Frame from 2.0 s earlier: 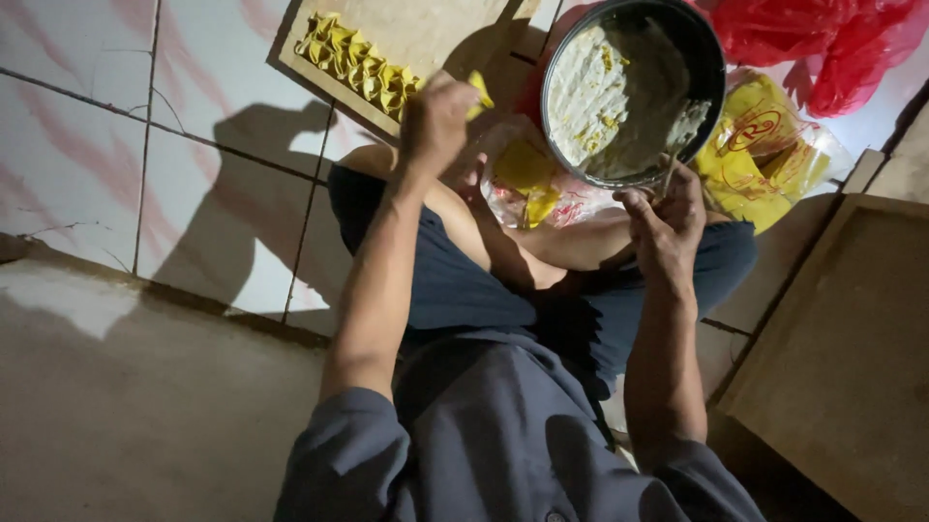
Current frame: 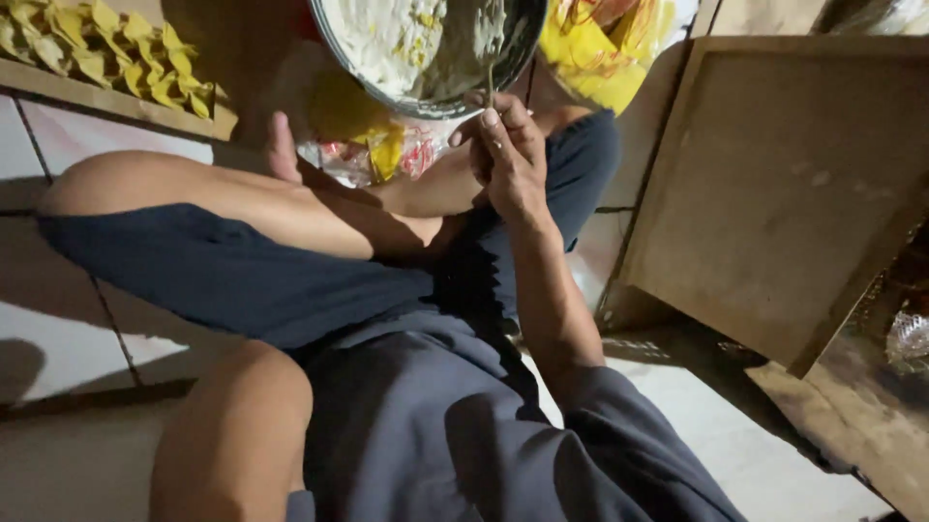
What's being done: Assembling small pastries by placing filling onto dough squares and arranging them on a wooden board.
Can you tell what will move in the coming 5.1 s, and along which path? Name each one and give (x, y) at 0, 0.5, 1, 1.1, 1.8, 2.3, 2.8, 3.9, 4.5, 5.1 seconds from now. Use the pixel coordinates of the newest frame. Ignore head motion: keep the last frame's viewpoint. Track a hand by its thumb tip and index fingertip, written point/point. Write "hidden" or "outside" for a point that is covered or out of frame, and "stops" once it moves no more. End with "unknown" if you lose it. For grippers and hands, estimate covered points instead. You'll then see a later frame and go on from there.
metal fork: (491, 70) (493, 71) (506, 66) (507, 64) (498, 69) (488, 51) (419, 50) (437, 78) (426, 86) (463, 79)
yellow dough pastry: hidden hidden hidden hidden hidden (327, 139) (297, 96) (308, 74) (357, 54) (312, 60)
right hand: (488, 114)/(467, 99) (490, 116)/(478, 105) (503, 110)/(488, 93) (504, 110)/(489, 94) (499, 113)/(485, 102) (488, 97)/(476, 72) (429, 68)/(410, 59) (467, 105)/(454, 100) (462, 144)/(455, 112) (495, 120)/(481, 101)

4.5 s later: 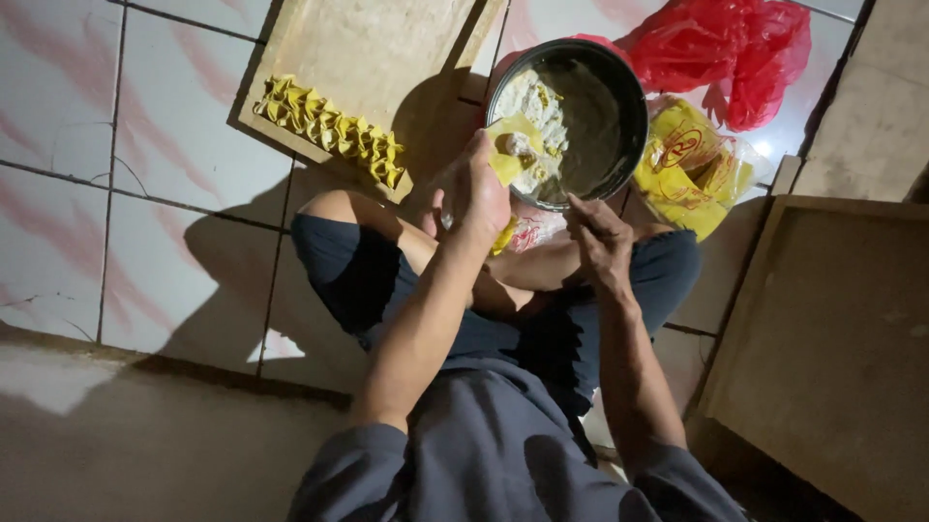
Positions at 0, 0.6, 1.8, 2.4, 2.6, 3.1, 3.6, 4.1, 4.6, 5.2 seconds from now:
metal fork: (552, 177) (579, 178) (551, 163) (581, 171) (589, 168) (618, 161) (615, 185) (611, 188) (592, 170) (605, 171)
yellow dough pastry: (512, 148) (482, 148) (474, 140) (499, 159) (528, 189) (546, 200) (543, 218) (540, 224) (529, 223) (432, 145)
left hand: (483, 128)/(501, 128) (454, 125)/(471, 123) (453, 119)/(463, 122) (471, 136)/(482, 140) (508, 162)/(516, 168) (537, 214)/(530, 193) (539, 215)/(540, 214) (538, 221)/(535, 225) (525, 222)/(536, 195) (430, 147)/(442, 148)
right hand: (567, 222)/(569, 197) (597, 209)/(589, 195) (571, 193)/(562, 188) (580, 205)/(581, 209) (544, 204)/(552, 183) (569, 202)/(584, 179) (551, 215)/(570, 196) (551, 216)/(587, 180) (551, 220)/(577, 177) (573, 214)/(589, 185)

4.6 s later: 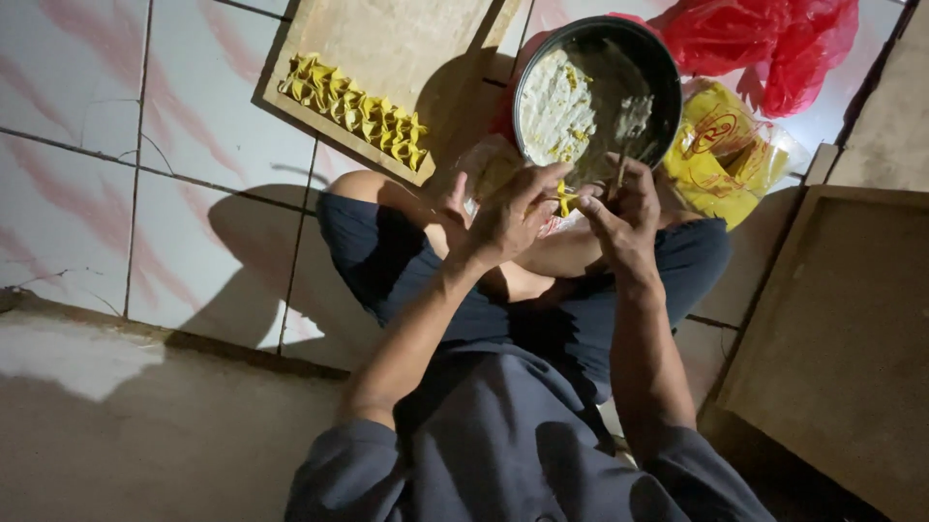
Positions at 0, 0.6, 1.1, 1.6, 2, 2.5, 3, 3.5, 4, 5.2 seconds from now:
metal fork: (627, 148) (641, 148) (656, 153) (662, 160) (650, 151) (654, 156) (573, 138) (577, 127) (563, 138) (572, 163)
yellow dough pastry: (563, 199) (462, 120) (399, 143) (400, 133) (423, 134) stops
yellow dough pastry: hidden hidden hidden hidden hidden hidden (489, 172) (482, 156) (473, 153) (540, 129)
left hand: (554, 201)/(567, 173) (458, 123)/(469, 125) (427, 116)/(437, 117) (434, 128)/(432, 125) (503, 173)/(505, 180) (504, 192)/(499, 194) (476, 153)/(480, 154) (462, 137)/(472, 141) (451, 133)/(462, 134) (506, 102)/(520, 103)
right hand: (582, 199)/(611, 155) (605, 193)/(623, 163) (622, 198)/(634, 175) (633, 200)/(643, 182) (622, 192)/(630, 173) (632, 196)/(637, 177) (605, 173)/(592, 160) (578, 147)/(562, 125) (563, 156)/(552, 141) (590, 206)/(593, 181)

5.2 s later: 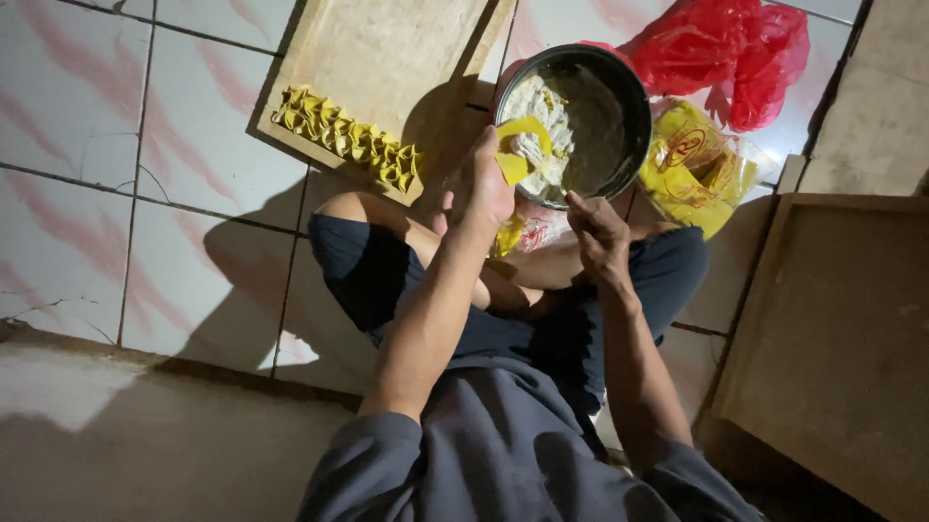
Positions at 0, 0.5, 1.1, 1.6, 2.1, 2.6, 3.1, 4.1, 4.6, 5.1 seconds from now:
metal fork: (552, 178) (602, 156) (622, 172) (647, 164) (637, 163) (616, 164) (595, 158) (561, 178) (473, 127) (486, 132)
yellow dough pastry: (521, 148) (545, 180) (573, 192) (569, 206) (565, 208) (560, 215) (548, 188) (319, 75) (321, 72) (309, 74)
left hand: (487, 124)/(501, 124) (527, 150)/(533, 158) (562, 199)/(564, 187) (562, 206)/(566, 202) (558, 206)/(564, 204) (555, 216)/(577, 191) (536, 200)/(536, 184) (314, 75)/(321, 67) (310, 80)/(319, 73) (298, 82)/(303, 52)
right hand: (571, 219)/(573, 195) (561, 195)/(574, 173) (581, 197)/(590, 188) (574, 205)/(601, 179) (573, 206)/(602, 171) (567, 212)/(601, 161) (565, 200)/(572, 190) (560, 186)/(556, 199) (472, 146)/(464, 151) (488, 153)/(480, 158)

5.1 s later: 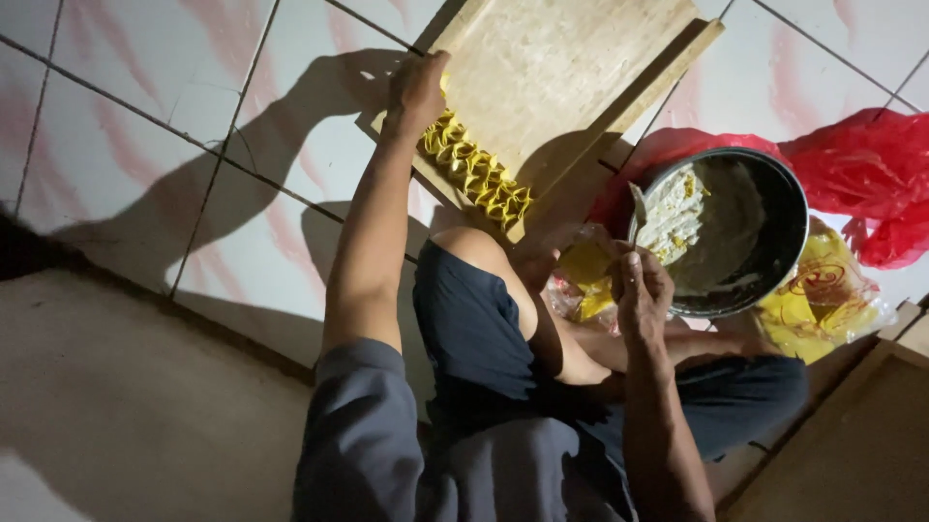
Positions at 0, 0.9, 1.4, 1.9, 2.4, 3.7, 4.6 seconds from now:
metal fork: (636, 228) (786, 304) (785, 308) (659, 231) (656, 237) (691, 275) (650, 237)
yellow dough pastry: hidden hidden (584, 267) (618, 300) (599, 266) (666, 241) (596, 223)
left hand: (427, 90)/(442, 59) (560, 259)/(586, 251) (587, 265)/(584, 264) (611, 276)/(614, 270) (584, 248)/(589, 247) (659, 221)/(650, 213) (580, 201)/(584, 190)
right hand: (634, 255)/(617, 248) (768, 331)/(748, 314) (768, 336)/(755, 317) (671, 257)/(664, 248) (652, 251)/(645, 246) (693, 331)/(707, 311) (663, 265)/(660, 259)

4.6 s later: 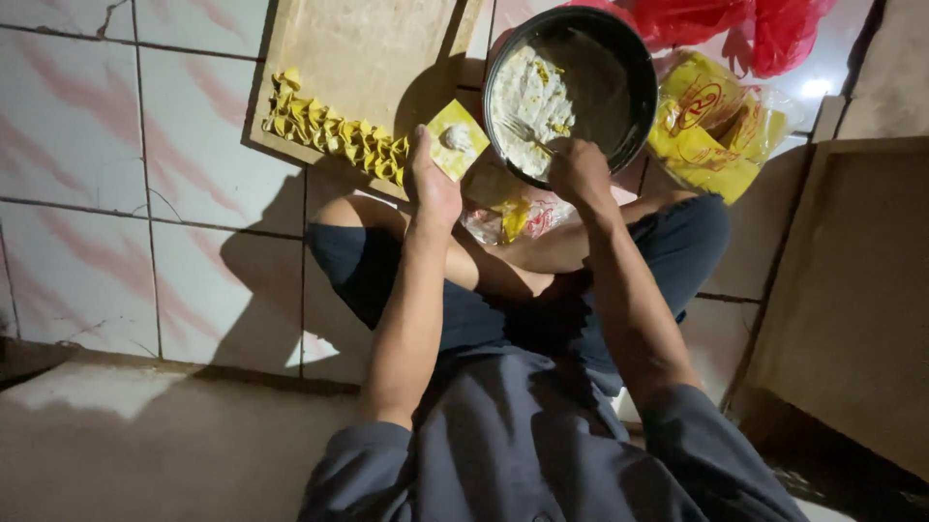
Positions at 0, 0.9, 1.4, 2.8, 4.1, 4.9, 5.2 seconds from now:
metal fork: (534, 141) (511, 151) (534, 144) (603, 152) (617, 137) (571, 138) (562, 127)
yellow dough pastry: (454, 141) (455, 147) (482, 133) (560, 181) (560, 208) (326, 90) (311, 75)
left hand: (420, 124)/(437, 118) (423, 130)/(433, 124) (450, 120)/(465, 117) (554, 189)/(555, 181) (557, 205)/(575, 190) (323, 78)/(331, 82) (302, 72)/(311, 66)
right hand: (555, 160)/(554, 157) (517, 156)/(507, 147) (553, 191)/(548, 163) (565, 182)/(570, 169) (572, 194)/(601, 147) (556, 168)/(562, 152) (552, 155)/(550, 154)

